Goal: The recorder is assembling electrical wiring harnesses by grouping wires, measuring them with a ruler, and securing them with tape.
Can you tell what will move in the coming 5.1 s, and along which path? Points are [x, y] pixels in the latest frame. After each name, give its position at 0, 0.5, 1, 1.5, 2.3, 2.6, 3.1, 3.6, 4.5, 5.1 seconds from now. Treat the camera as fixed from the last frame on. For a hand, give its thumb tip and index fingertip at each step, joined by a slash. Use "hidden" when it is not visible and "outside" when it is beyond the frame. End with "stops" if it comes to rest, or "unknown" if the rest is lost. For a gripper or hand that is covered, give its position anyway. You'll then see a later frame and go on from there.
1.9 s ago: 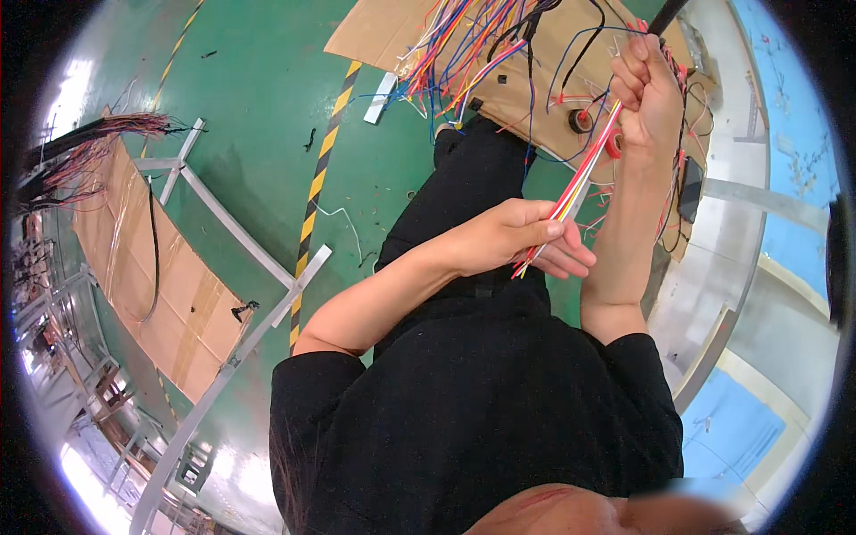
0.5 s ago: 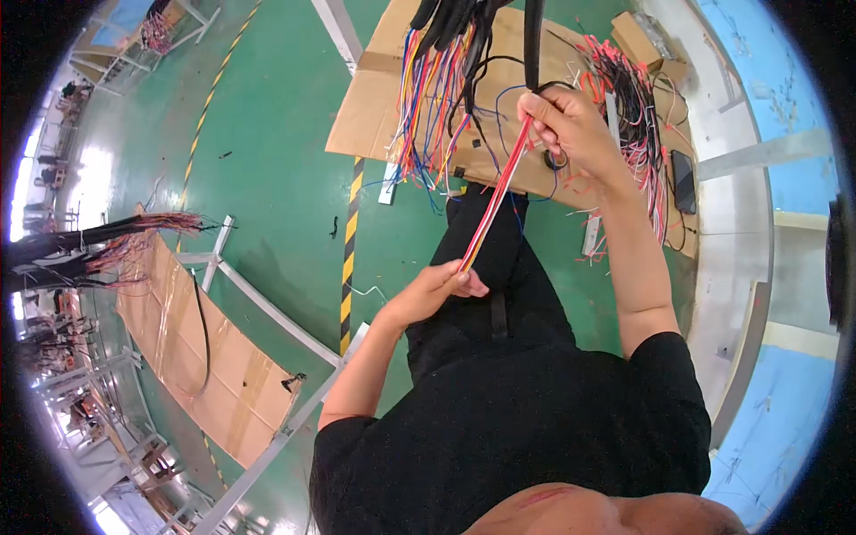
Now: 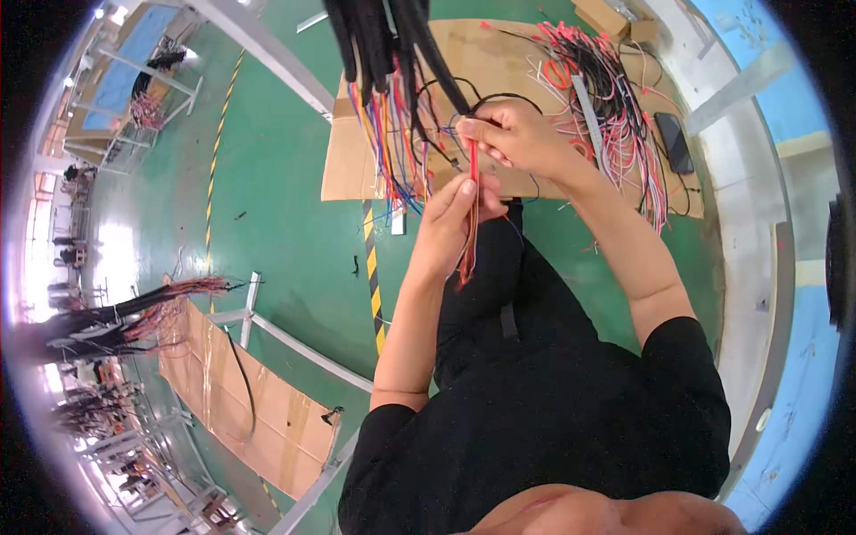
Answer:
black-sleeved wiring harness with colored wires: [473, 158] [464, 145] [466, 139] [461, 138] [454, 131] [444, 126] [444, 126] [449, 130] [466, 149] [464, 158]
steel ruler: [590, 126] [601, 135] [594, 122] [641, 114] [554, 208] [555, 222] [551, 221] [540, 217] [526, 220] [525, 233]
left hand: [467, 180]/[490, 183] [461, 159]/[482, 171] [461, 152]/[482, 161] [460, 147]/[478, 156] [457, 138]/[474, 133] [449, 139]/[461, 129] [451, 139]/[461, 131] [456, 143]/[473, 139] [472, 158]/[486, 160] [466, 171]/[490, 177]
right hand: [459, 126]/[476, 147] [598, 134]/[602, 135] [586, 128]/[597, 114] [630, 108]/[622, 106] [530, 219]/[503, 218] [530, 231]/[502, 232] [528, 233]/[501, 236] [523, 237]/[504, 243] [531, 246]/[516, 256] [532, 263]/[518, 270]

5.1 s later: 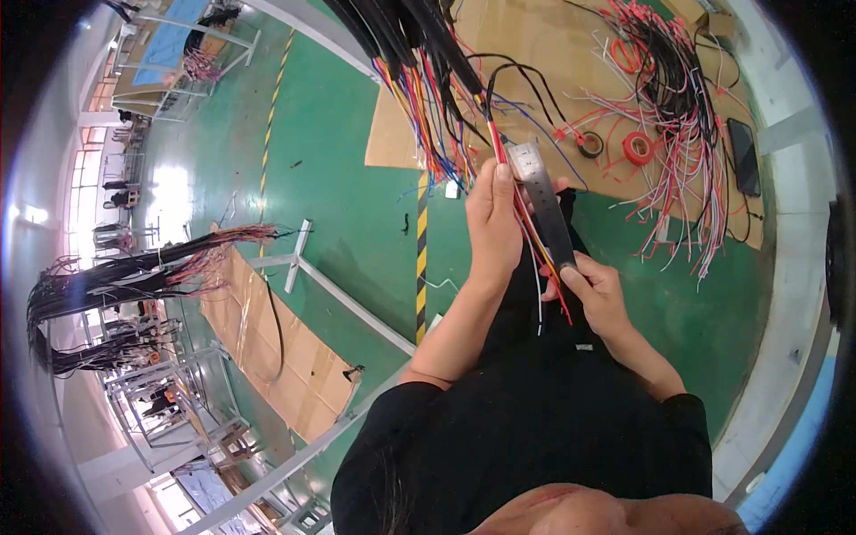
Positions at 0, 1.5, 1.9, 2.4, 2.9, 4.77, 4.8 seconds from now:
black-sleeved wiring harness with colored wires: [498, 147] [498, 151] [502, 155] [507, 160] [503, 164] [492, 186] [492, 188]
steel ruler: [556, 238] [598, 244] [596, 228] [525, 167] [510, 169] [681, 137] [681, 137]
black tape roll: [590, 143] [590, 143] [590, 143] [590, 143] [590, 143] [571, 307] [563, 360]
left hand: [497, 162]/[525, 170] [487, 169]/[513, 189] [489, 174]/[518, 195] [492, 179]/[516, 206] [490, 184]/[513, 210] [484, 202]/[495, 227] [483, 203]/[493, 228]
right hand: [562, 269]/[547, 272] [600, 279]/[588, 253] [603, 254]/[593, 227] [592, 194]/[555, 168] [582, 197]/[542, 168] [606, 321]/[577, 295] [597, 366]/[557, 334]

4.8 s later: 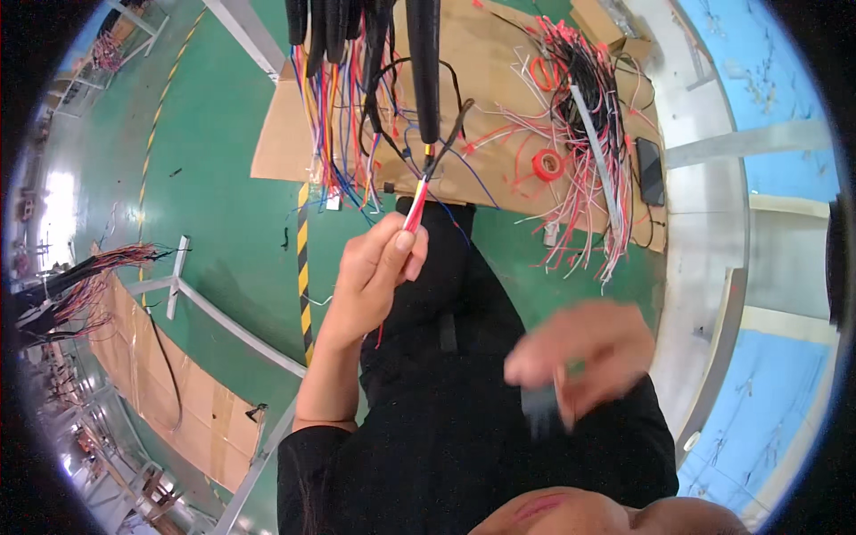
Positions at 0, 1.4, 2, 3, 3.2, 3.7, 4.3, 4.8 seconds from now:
black-sleeved wiring harness with colored wires: [416, 209] [430, 252] [423, 252] [426, 236] [429, 240] [450, 196] [438, 187] [444, 191]
black tape roll: [539, 405] [454, 245] [455, 246] [450, 233] [460, 250] [479, 213] [526, 136] [545, 105]
left hand: [406, 227]/[415, 255] [404, 272]/[406, 308] [402, 263]/[410, 297] [405, 265]/[410, 285] [402, 257]/[396, 252] [426, 227]/[424, 221] [428, 200]/[456, 199] [436, 210]/[458, 190]
right hand: [560, 398]/[520, 376] [465, 280]/[408, 234] [455, 276]/[431, 228] [441, 239]/[424, 232] [449, 248]/[437, 235] [444, 211]/[447, 218] [542, 142]/[547, 131] [589, 169]/[600, 156]

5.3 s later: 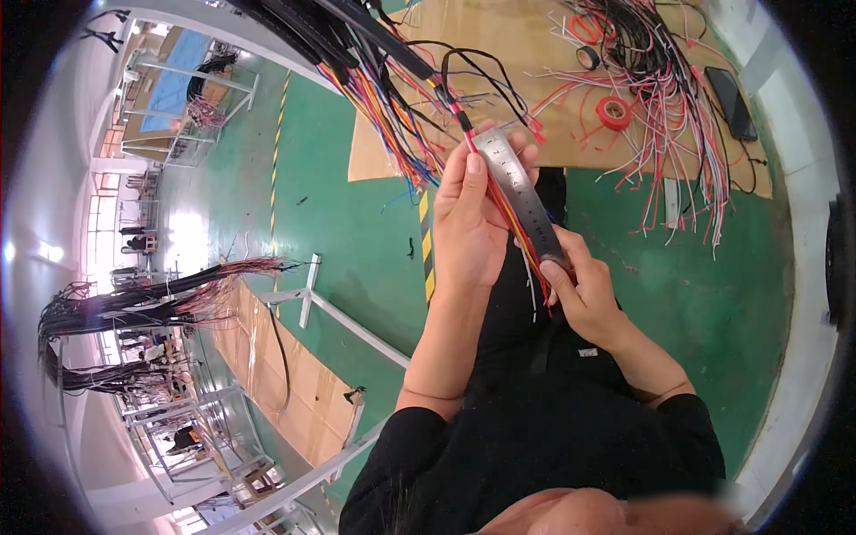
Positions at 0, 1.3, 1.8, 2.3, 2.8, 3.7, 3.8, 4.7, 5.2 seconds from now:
black-sleeved wiring harness with colored wires: [469, 136] [447, 121] [444, 122] [439, 114] [449, 128] [506, 113] [513, 122] [438, 252] [511, 247]
steel ruler: [538, 227] [544, 248] [553, 268] [541, 252] [591, 167] hidden hidden hidden [598, 298]
left hand: [469, 153]/[489, 128] [459, 139]/[475, 120] [449, 142]/[465, 116] [447, 135]/[462, 109] [447, 145]/[469, 124] [456, 133]/[451, 109] [482, 147]/[483, 131] [450, 295]/[440, 290] [505, 280]/[494, 275]
right hand: [548, 263]/[544, 227] [548, 284]/[512, 288] [558, 265]/[509, 299] [549, 265]/[511, 266] [652, 193]/[637, 172] [504, 103]/[499, 101] [506, 120]/[502, 117] [417, 243]/[420, 222] [485, 197]/[467, 192]

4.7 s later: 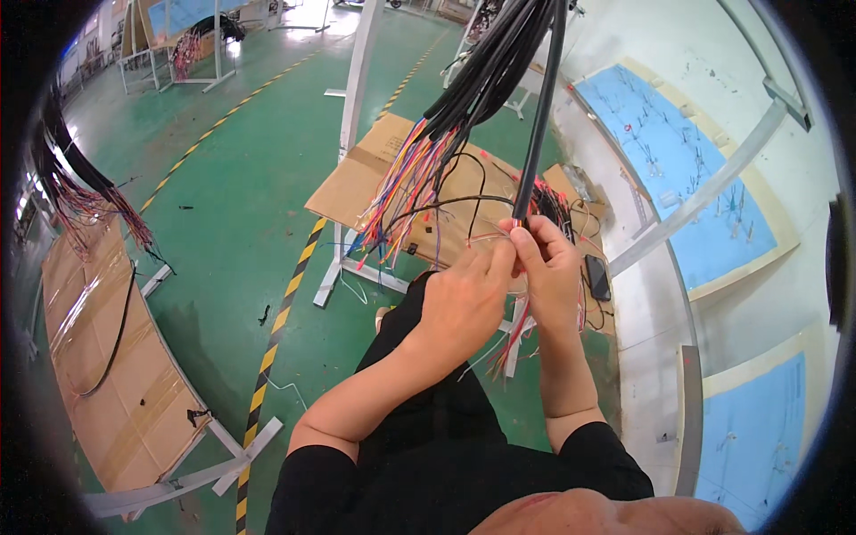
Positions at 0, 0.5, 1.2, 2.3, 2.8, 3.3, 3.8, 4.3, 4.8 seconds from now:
black-sleeved wiring harness with colored wires: [518, 238] [548, 248] [526, 255] [505, 266] [515, 255] [497, 252] [504, 243] [477, 222] [455, 211]
steel ruler: hidden [572, 284] [572, 284] [572, 284] [572, 284] [572, 284] [572, 284] [550, 265] [533, 267]
left hand: [496, 272]/[501, 262] [523, 275]/[529, 264] [512, 268]/[511, 255] [497, 265]/[505, 273] [503, 259]/[518, 266] [490, 258]/[491, 274] [501, 257]/[501, 275] [470, 226]/[478, 246] [460, 215]/[469, 231]
right hand: [516, 227]/[504, 224] [556, 221]/[539, 220] [532, 248]/[504, 239] [508, 230]/[477, 233] [532, 210]/[507, 212] [512, 241]/[493, 224] [513, 231]/[494, 235] [551, 261]/[552, 252] [538, 299]/[540, 284]

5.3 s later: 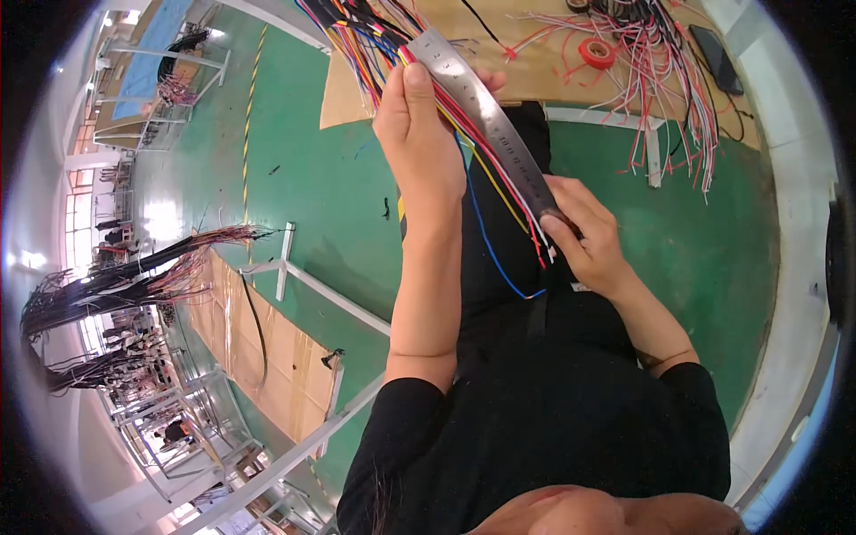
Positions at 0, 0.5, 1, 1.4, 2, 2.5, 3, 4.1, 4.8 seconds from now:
black-sleeved wiring harness with colored wires: [407, 58] [388, 62] [363, 66] [354, 73] [347, 77] [350, 76] [347, 77] [352, 75] [354, 75]
steel ruler: [511, 152] [503, 160] [497, 171] [504, 177] [513, 180] [515, 177] [523, 181] [527, 181] [529, 186]
left hand: [408, 61]/[452, 64] [398, 70]/[440, 64] [373, 77]/[407, 64] [363, 82]/[396, 67] [354, 84]/[387, 70] [356, 82]/[388, 71] [357, 84]/[389, 71] [360, 82]/[390, 67] [363, 81]/[396, 71]
right hand: [548, 216]/[542, 180] [538, 218]/[523, 186] [520, 214]/[497, 188] [521, 214]/[500, 187] [528, 218]/[505, 185] [532, 215]/[511, 184] [535, 210]/[515, 190] [537, 214]/[517, 193] [539, 216]/[516, 203]

